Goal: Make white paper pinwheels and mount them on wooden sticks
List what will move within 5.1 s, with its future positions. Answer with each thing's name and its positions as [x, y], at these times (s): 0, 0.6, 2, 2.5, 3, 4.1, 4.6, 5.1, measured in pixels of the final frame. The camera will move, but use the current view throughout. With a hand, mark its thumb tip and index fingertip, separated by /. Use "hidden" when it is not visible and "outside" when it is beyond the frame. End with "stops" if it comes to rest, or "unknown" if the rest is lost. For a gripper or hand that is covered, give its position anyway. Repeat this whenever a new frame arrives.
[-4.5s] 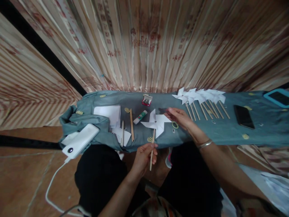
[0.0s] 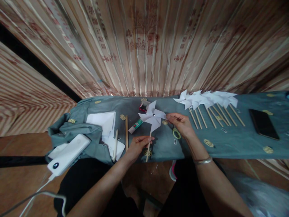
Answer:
right hand: [166, 117]/[166, 117] [160, 123]/[161, 124] [155, 127]/[156, 130] [168, 115]/[168, 117] [165, 118]/[165, 121] [155, 126]/[158, 130] [152, 128]/[153, 131] [160, 122]/[161, 127]

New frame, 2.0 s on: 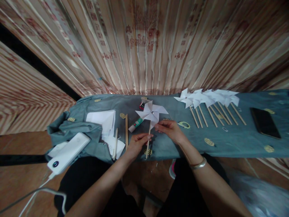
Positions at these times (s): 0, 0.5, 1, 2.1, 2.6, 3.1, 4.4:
right hand: [155, 125]/[156, 129] [168, 114]/[169, 116] [165, 117]/[166, 119] [156, 125]/[158, 128] [152, 126]/[154, 129] [160, 120]/[161, 126] [161, 122]/[162, 125]

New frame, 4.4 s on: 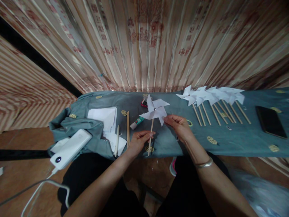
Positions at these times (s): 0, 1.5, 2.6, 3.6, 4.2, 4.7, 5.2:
white paper pinwheel on a wooden stick: [155, 110] [163, 108] [181, 98] stops
white paper square: [103, 117] [103, 117] [103, 117] [102, 116] [105, 119] [118, 114] [159, 133]
left hand: [155, 133]/[155, 133] [155, 136]/[154, 132] [153, 140]/[153, 134] [113, 125]/[111, 119] [104, 124]/[108, 125] [114, 122]/[116, 122] [161, 148]/[164, 150]
right hand: [163, 119]/[165, 122] [155, 126]/[159, 128] [186, 107]/[187, 108] [156, 133]/[154, 129] [156, 132]/[154, 129] [158, 132]/[156, 127] [178, 140]/[174, 130]

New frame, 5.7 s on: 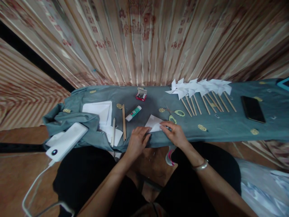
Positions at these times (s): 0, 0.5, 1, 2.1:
left hand: [150, 134]/[151, 129] [150, 136]/[154, 129] [155, 141]/[155, 130] [157, 142]/[155, 129]
right hand: [161, 127]/[158, 127] [156, 119]/[155, 120] [156, 118]/[155, 120] [154, 123]/[160, 112]

